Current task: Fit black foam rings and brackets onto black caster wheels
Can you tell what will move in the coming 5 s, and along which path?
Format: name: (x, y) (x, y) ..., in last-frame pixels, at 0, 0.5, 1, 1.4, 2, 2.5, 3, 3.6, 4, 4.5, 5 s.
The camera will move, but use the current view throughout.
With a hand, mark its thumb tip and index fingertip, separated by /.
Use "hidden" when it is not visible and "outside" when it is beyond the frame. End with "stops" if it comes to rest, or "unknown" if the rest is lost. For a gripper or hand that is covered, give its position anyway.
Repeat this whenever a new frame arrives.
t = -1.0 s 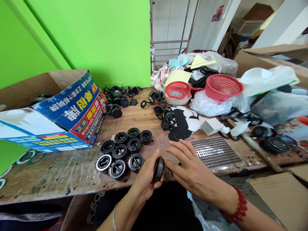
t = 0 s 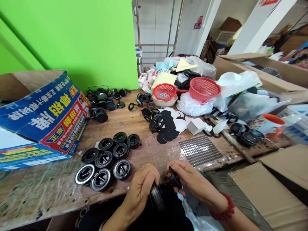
black wheel with hinged ring bracket: (159, 196) (149, 184) (141, 173) (141, 178) (138, 176) (138, 175) (138, 175) (137, 178) (132, 189) (136, 157) (136, 159)
left hand: (153, 170)/(157, 185) (136, 156)/(154, 176) (127, 154)/(142, 166) (127, 154)/(141, 173) (132, 151)/(139, 172) (133, 152)/(139, 171) (128, 152)/(137, 170) (126, 155)/(134, 171) (123, 162)/(131, 181) (112, 181)/(116, 170) (122, 178)/(125, 165)
right hand: (169, 162)/(170, 172) (182, 142)/(181, 146) (177, 146)/(176, 149) (152, 177)/(150, 184) (162, 193)/(149, 177) (180, 140)/(180, 143) (171, 147)/(171, 151) (155, 171)/(147, 171) (157, 184)/(147, 171) (139, 152)/(138, 149) (128, 157)/(134, 154)

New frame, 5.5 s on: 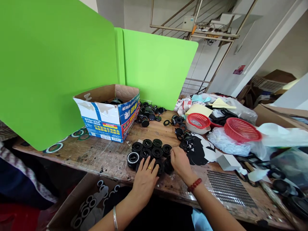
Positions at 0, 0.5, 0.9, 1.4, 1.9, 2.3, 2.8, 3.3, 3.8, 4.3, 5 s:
black wheel with hinged ring bracket: (184, 145) (184, 145) (184, 145) (184, 145) (184, 145) (184, 145) (184, 145) (180, 142) (176, 175) (179, 179) (183, 177)
left hand: (157, 175)/(160, 165) (155, 174)/(159, 166) (155, 174)/(159, 165) (154, 172)/(159, 164) (161, 191)/(167, 185) (170, 197)/(175, 194) (173, 185)/(180, 185) (177, 163)/(177, 158) (186, 161)/(184, 166) (191, 159)/(188, 170) (188, 156)/(190, 169)
right hand: (173, 151)/(171, 155) (164, 151)/(163, 153) (182, 153)/(179, 151) (168, 161)/(170, 153) (213, 183)/(213, 176) (222, 188)/(223, 180) (213, 169)/(211, 164) (194, 141)/(190, 139) (217, 179)/(215, 180) (218, 175)/(218, 179) (201, 178)/(200, 180)

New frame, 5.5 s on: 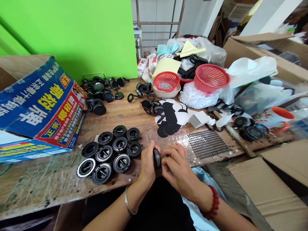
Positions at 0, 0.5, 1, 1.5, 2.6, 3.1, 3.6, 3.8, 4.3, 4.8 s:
black wheel with hinged ring bracket: (157, 158) (158, 158) (156, 155) (158, 156) (164, 161) (159, 160) (161, 160) (160, 161) (161, 164) (156, 162)
left hand: (155, 141)/(159, 154) (156, 140)/(159, 153) (154, 139)/(158, 151) (156, 138)/(160, 152) (175, 164)/(169, 160) (158, 141)/(163, 151) (158, 144)/(164, 152) (158, 146)/(163, 154) (158, 151)/(162, 157) (154, 145)/(160, 152)
right hand: (166, 162)/(162, 166) (189, 149)/(186, 149) (190, 139)/(189, 142) (176, 150)/(173, 154) (191, 142)/(190, 145) (192, 142)/(191, 145) (170, 152)/(170, 156) (168, 153)/(167, 157) (178, 159)/(170, 153) (192, 142)/(192, 145)

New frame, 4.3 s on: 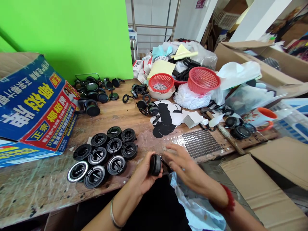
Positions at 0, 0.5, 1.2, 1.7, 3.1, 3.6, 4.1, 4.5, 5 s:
black wheel with hinged ring bracket: (156, 165) (151, 162) (152, 163) (149, 162) (150, 164) (149, 163) (151, 165) stops
left hand: (153, 151)/(157, 157) (149, 146)/(155, 152) (144, 141)/(149, 153) (141, 141)/(147, 151) (150, 145)/(154, 154) (148, 142)/(152, 152) (146, 143)/(151, 154) (143, 144)/(148, 155) (144, 144)/(150, 156)
right hand: (173, 158)/(165, 153) (186, 142)/(186, 145) (167, 156)/(164, 159) (165, 166)/(157, 160) (159, 163)/(150, 158) (173, 160)/(170, 162) (168, 161)/(165, 164) (166, 160)/(163, 163) (168, 162)/(167, 167)

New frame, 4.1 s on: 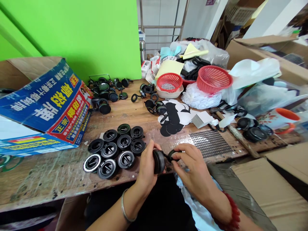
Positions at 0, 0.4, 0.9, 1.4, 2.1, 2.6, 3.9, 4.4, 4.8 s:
black wheel with hinged ring bracket: (159, 161) (159, 162) (160, 163) (157, 162) (157, 165) (155, 178) (151, 188) (147, 137) (151, 134)
left hand: (156, 139)/(159, 150) (152, 140)/(157, 151) (154, 140)/(159, 153) (152, 140)/(155, 150) (157, 144)/(161, 152) (150, 148)/(163, 157) (150, 158)/(161, 164) (159, 169)/(164, 159) (161, 173)/(167, 161)
right hand: (176, 158)/(173, 160) (175, 158)/(171, 160) (176, 159)/(175, 164) (174, 164)/(165, 161) (162, 157)/(162, 163) (175, 157)/(180, 178) (152, 178)/(142, 184) (141, 122)/(143, 128) (170, 127)/(166, 127)

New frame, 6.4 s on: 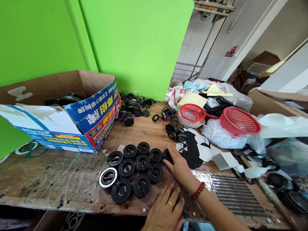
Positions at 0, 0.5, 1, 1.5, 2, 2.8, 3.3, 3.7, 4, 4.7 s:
black wheel with hinged ring bracket: (180, 135) (180, 136) (183, 134) (173, 209) (171, 208) (174, 213) (173, 213) (177, 211) (175, 206) (172, 201)
left hand: (184, 220)/(183, 199) (184, 220)/(184, 199) (179, 218)/(184, 197) (190, 208)/(182, 205) (179, 185)/(183, 198) (185, 190)/(183, 201) (181, 188)/(181, 201) (189, 187)/(189, 201) (187, 184)/(186, 198) (176, 182)/(176, 188)
right hand: (165, 159)/(165, 146) (188, 142)/(187, 142) (192, 144)/(190, 145) (209, 198)/(201, 201) (219, 186)/(218, 190) (190, 203)/(189, 209) (188, 219)/(178, 211) (223, 189)/(221, 193) (219, 188)/(218, 191) (195, 207)/(191, 212)

